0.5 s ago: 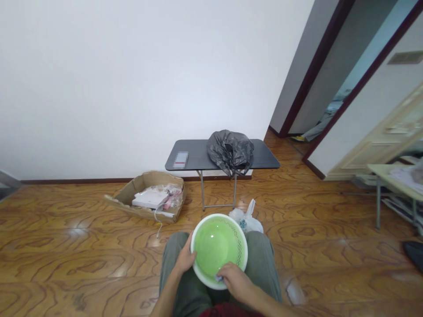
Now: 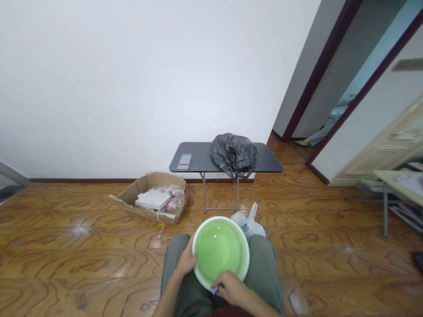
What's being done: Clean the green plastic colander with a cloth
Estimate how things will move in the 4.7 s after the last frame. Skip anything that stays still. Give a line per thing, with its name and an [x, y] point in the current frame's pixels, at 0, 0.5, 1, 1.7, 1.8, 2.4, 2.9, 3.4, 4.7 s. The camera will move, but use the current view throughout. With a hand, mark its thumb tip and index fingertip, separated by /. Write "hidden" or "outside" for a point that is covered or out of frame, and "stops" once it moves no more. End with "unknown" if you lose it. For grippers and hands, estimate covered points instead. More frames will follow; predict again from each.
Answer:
small pale purple cloth: [215, 289] [241, 229] [202, 225] [242, 230] [243, 234] [218, 217] [219, 219] [247, 238] [228, 221]
right hand: [221, 289]/[210, 291] [244, 233]/[238, 227] [203, 231]/[194, 231] [246, 236]/[241, 230] [248, 238]/[243, 231] [219, 224]/[210, 220] [225, 223]/[215, 218] [251, 242]/[244, 235] [233, 227]/[225, 220]

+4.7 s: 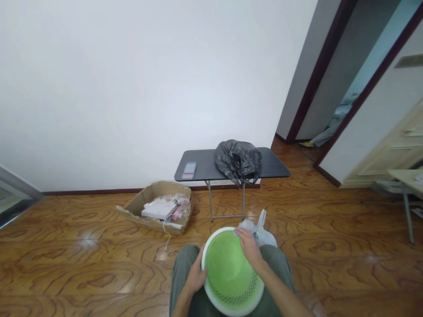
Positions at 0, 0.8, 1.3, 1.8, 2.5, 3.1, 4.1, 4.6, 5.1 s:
small pale purple cloth: [237, 232] [250, 289] [220, 297] [245, 301] [228, 227] [216, 232] [257, 275] [247, 291] [236, 308]
right hand: [242, 237]/[233, 231] [255, 290]/[245, 291] [223, 297]/[216, 294] [252, 297]/[242, 297] [230, 234]/[221, 230] [217, 241]/[210, 238] [260, 288]/[247, 282] unknown

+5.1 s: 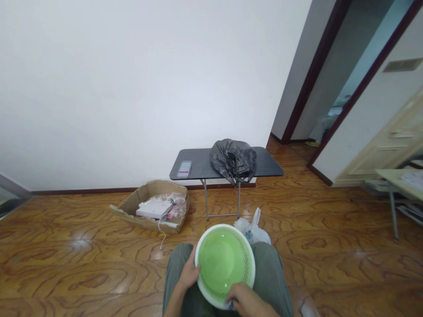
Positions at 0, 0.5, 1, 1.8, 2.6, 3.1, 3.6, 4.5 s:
small pale purple cloth: [229, 304] [244, 239] [214, 227] [215, 227] [220, 226] [208, 231] [243, 234] [215, 226]
right hand: [234, 302]/[225, 300] [248, 244]/[242, 238] [219, 230]/[210, 226] [219, 232]/[211, 228] [224, 229]/[216, 226] [213, 234]/[206, 232] [245, 236]/[239, 233] [219, 231]/[213, 231]

